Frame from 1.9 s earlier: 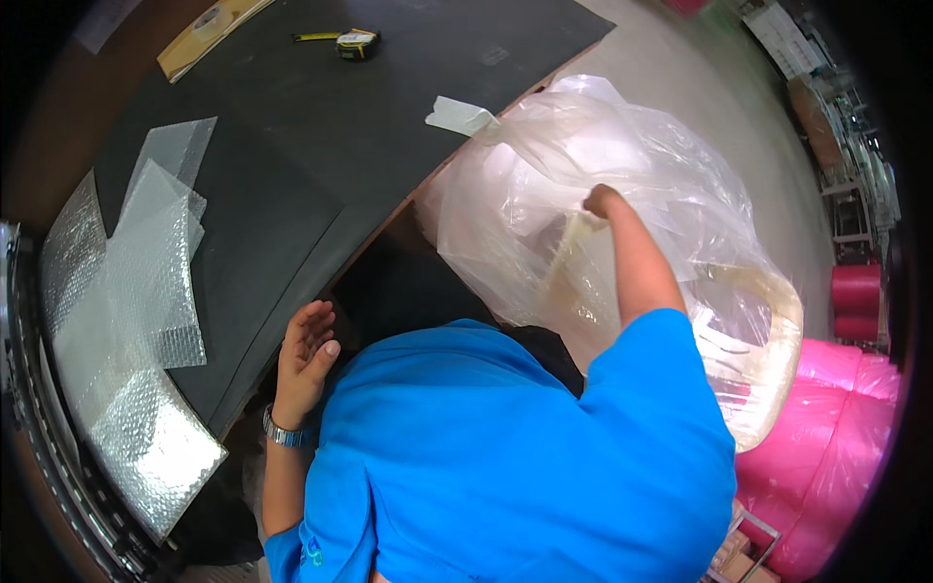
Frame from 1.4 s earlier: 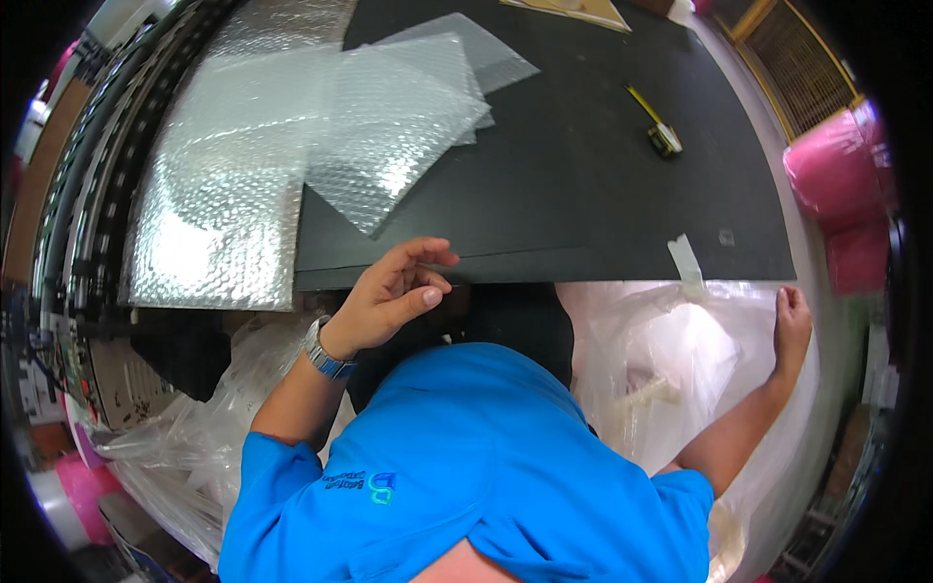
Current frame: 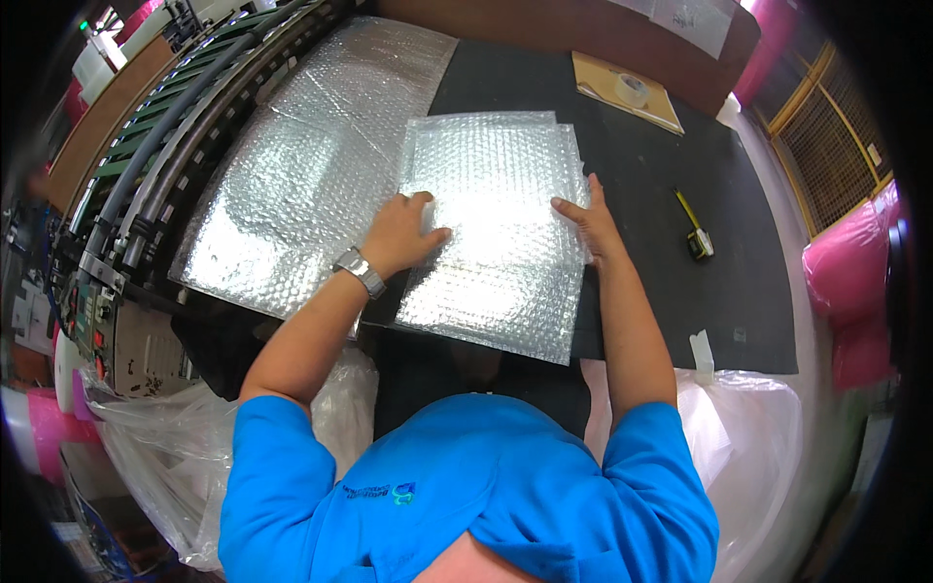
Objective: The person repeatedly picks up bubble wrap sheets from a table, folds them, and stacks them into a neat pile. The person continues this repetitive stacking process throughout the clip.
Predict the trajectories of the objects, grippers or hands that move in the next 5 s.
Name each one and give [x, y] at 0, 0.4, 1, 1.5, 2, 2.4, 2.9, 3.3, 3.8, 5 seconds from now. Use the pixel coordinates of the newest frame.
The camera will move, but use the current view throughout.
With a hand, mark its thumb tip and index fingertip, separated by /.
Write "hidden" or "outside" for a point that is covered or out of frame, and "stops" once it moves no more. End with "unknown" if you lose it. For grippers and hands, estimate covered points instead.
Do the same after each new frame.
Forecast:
stack of bubble wrap sheets: [493, 226] [500, 217] [489, 215] [493, 236] [502, 241] [564, 186] [556, 218] [553, 211] [599, 184] [581, 213]
left hand: [445, 234]/[426, 197] [438, 183]/[422, 176] [420, 198]/[424, 198] [433, 207]/[435, 197] [444, 230]/[431, 191] [470, 241]/[459, 168] [471, 259]/[456, 209] [480, 259]/[460, 208] [509, 286]/[426, 131] [530, 244]/[505, 195]
right hand: [555, 200]/[587, 180] [576, 226]/[616, 178] [593, 296]/[622, 249] [764, 212]/[773, 184] [575, 196]/[617, 170] [708, 264]/[721, 196] [640, 284]/[648, 224] [619, 266]/[635, 222] [675, 238]/[701, 137] [500, 93]/[514, 88]

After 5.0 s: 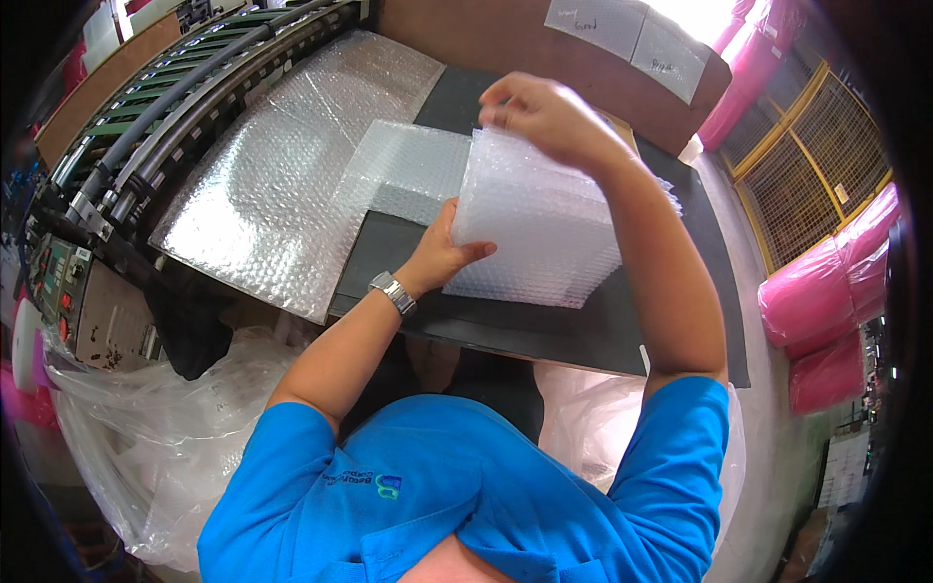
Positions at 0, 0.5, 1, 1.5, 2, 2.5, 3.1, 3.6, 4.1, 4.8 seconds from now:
stack of bubble wrap sheets: [542, 222] [542, 226] [522, 195] [521, 198] [525, 214] [466, 144] [524, 205] [692, 470] [668, 486] [632, 507]
large clear plastic bag: [598, 423] [598, 423] [598, 423] [598, 423] [598, 423] [598, 423] [598, 423] [598, 423] [598, 423] [664, 454]
left hand: [495, 247]/[475, 204] [493, 240]/[476, 201] [482, 215]/[466, 184] [485, 213]/[462, 184] [493, 236]/[466, 198] [410, 165]/[442, 165] [484, 253]/[491, 240] [476, 298]/[471, 272] [478, 301]/[475, 277] [448, 284]/[449, 264]
right hand: [487, 108]/[498, 107] [478, 125]/[510, 125] [537, 245]/[562, 258] [591, 226]/[593, 217] [625, 100]/[612, 102] [645, 269]/[640, 269] [578, 270]/[583, 245] [701, 497]/[690, 491] [647, 479]/[656, 482] [556, 395]/[562, 391]

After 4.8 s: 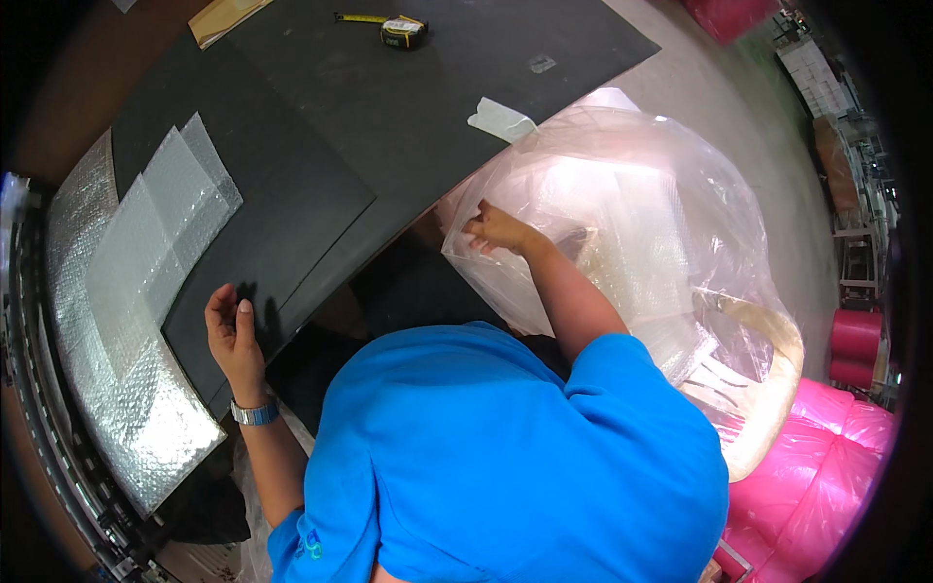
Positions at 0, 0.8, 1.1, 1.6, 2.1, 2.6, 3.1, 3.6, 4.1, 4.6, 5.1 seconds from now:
stack of bubble wrap sheets: [157, 233] [157, 233] [151, 246] [146, 210] [160, 234] [177, 213] [167, 205] [161, 210] [154, 220] [174, 187] [176, 183]
large clear plastic bag: [612, 233] [452, 303] stops
left hand: [243, 301]/[228, 284] [249, 304]/[241, 292] [155, 314]/[141, 305] [175, 293]/[141, 293] [162, 303]/[120, 282] [203, 289]/[172, 264] [209, 279]/[185, 262] stops
right hand: [462, 228]/[469, 212] [201, 135]/[234, 111] [176, 157]/[209, 132] [161, 175]/[157, 132] [152, 183]/[98, 141] [86, 171]/[91, 150] [70, 190]/[83, 169] [67, 225]/[81, 198] [43, 219]/[65, 199] [18, 218]/[41, 206] [23, 224]/[52, 193]

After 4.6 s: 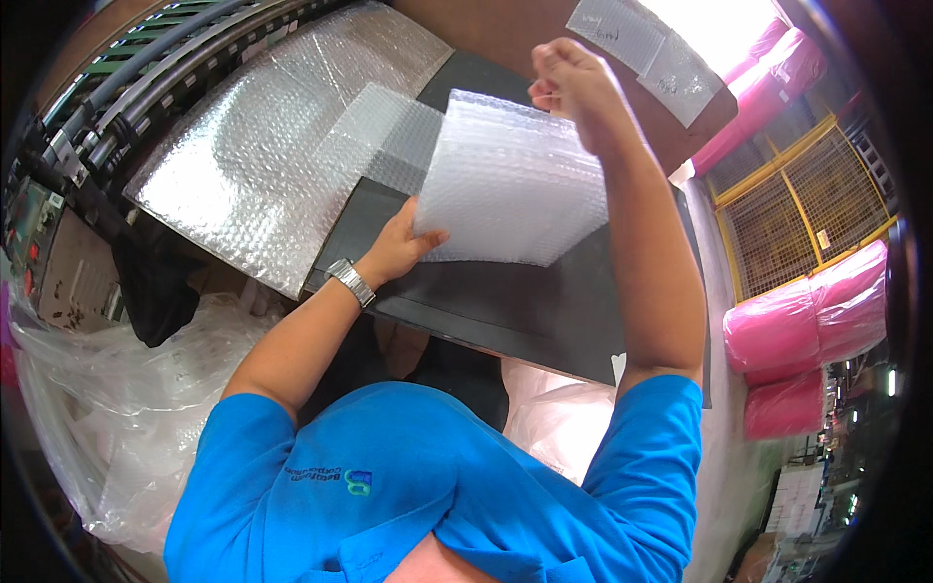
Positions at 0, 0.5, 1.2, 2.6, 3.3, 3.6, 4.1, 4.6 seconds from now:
stack of bubble wrap sheets: [510, 182] [510, 182] [509, 182] [506, 184] [512, 181] [527, 186] [537, 183] [536, 187]
right hand: [534, 45]/[529, 68] [521, 47]/[529, 75] [545, 89]/[551, 92] [525, 92]/[523, 99] [620, 232]/[615, 230] [601, 122]/[600, 120] [651, 123]/[640, 137] [605, 146]/[596, 142]

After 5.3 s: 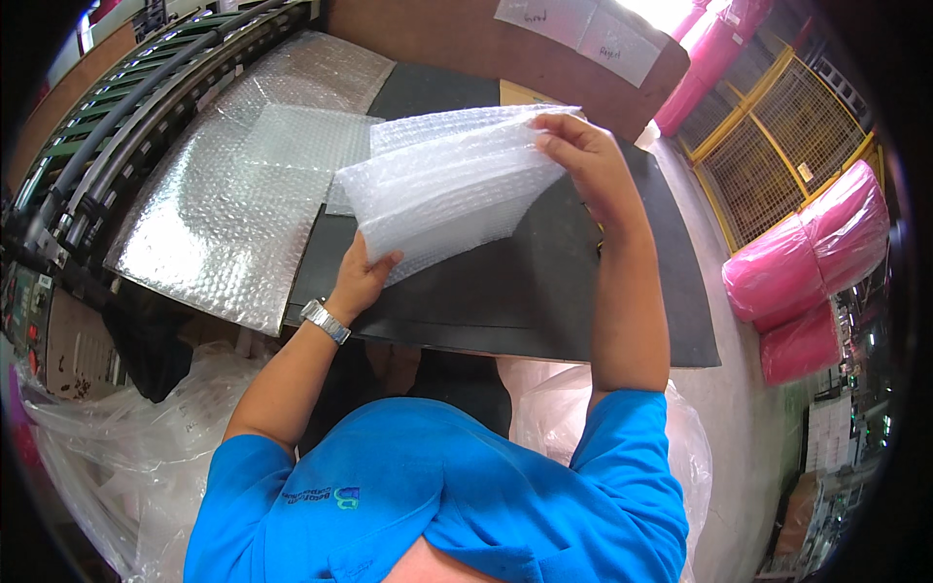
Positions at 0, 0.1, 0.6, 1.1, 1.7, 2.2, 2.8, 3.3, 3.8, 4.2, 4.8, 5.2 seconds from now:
stack of bubble wrap sheets: [455, 185] [458, 189] [467, 181] [529, 238] [477, 176] [505, 113] [503, 150] [516, 149] [490, 149] [618, 271] [570, 536] hidden
stack of bubble wrap sheets: hidden hidden hidden [440, 169] [265, 129] [164, 477] hidden hidden hidden hidden hidden hidden
large clear plastic bag: [569, 423] [569, 423] [569, 423] [569, 423] [569, 423] [569, 423] [569, 423] [569, 423] [569, 423] [569, 423] [569, 423] [601, 434]
large clear plastic bag: [138, 459] [138, 459] [138, 459] [138, 459] [138, 459] [138, 459] [138, 459] [185, 449] [190, 446] [261, 407] [283, 394] [204, 415]
left hand: [399, 255]/[386, 223] [398, 255]/[384, 224] [404, 258]/[387, 227] [389, 242]/[388, 210] [140, 215]/[130, 181] [181, 511]/[183, 518] [183, 497]/[161, 480] [292, 457]/[271, 435] [312, 447]/[306, 448] [299, 390]/[300, 385] [337, 386]/[343, 374] [340, 405]/[340, 373]
right hand: [537, 143]/[534, 128] [547, 138]/[554, 116] [540, 169]/[547, 140] [609, 197]/[609, 174] [572, 179]/[569, 155] [521, 176]/[501, 167] [518, 198]/[494, 186] [518, 199]/[497, 185] [512, 197]/[488, 184] [667, 315]/[656, 298] [612, 543]/[623, 551] [678, 374]/[696, 369]

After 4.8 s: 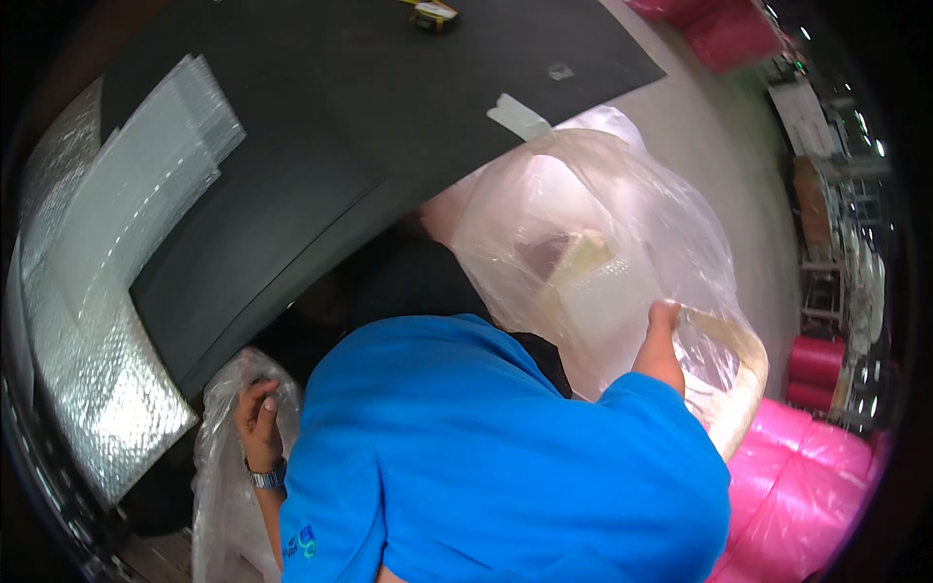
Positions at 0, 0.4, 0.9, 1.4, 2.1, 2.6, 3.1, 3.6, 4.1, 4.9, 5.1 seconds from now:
stack of bubble wrap sheets: [138, 189] [138, 189] [138, 189] [130, 157] [139, 188] [156, 162] [109, 186] [48, 216] [65, 210] [212, 156] [543, 155]
large clear plastic bag: [598, 255] [570, 248] [640, 274] stops
large clear plastic bag: [241, 466] [231, 524] [249, 576] stops
left hand: [274, 401]/[272, 380] [292, 410]/[272, 378] [127, 336]/[103, 321] [134, 276]/[107, 268] [154, 276]/[111, 269] [178, 273]/[141, 262] [141, 279]/[109, 281] [99, 318]/[77, 339] [67, 314]/[85, 265] [242, 287]/[229, 239] [265, 289]/[253, 250]
right hand: [657, 303]/[672, 305] [621, 106]/[641, 91] [224, 54]/[247, 62] [162, 110]/[170, 77] unknown

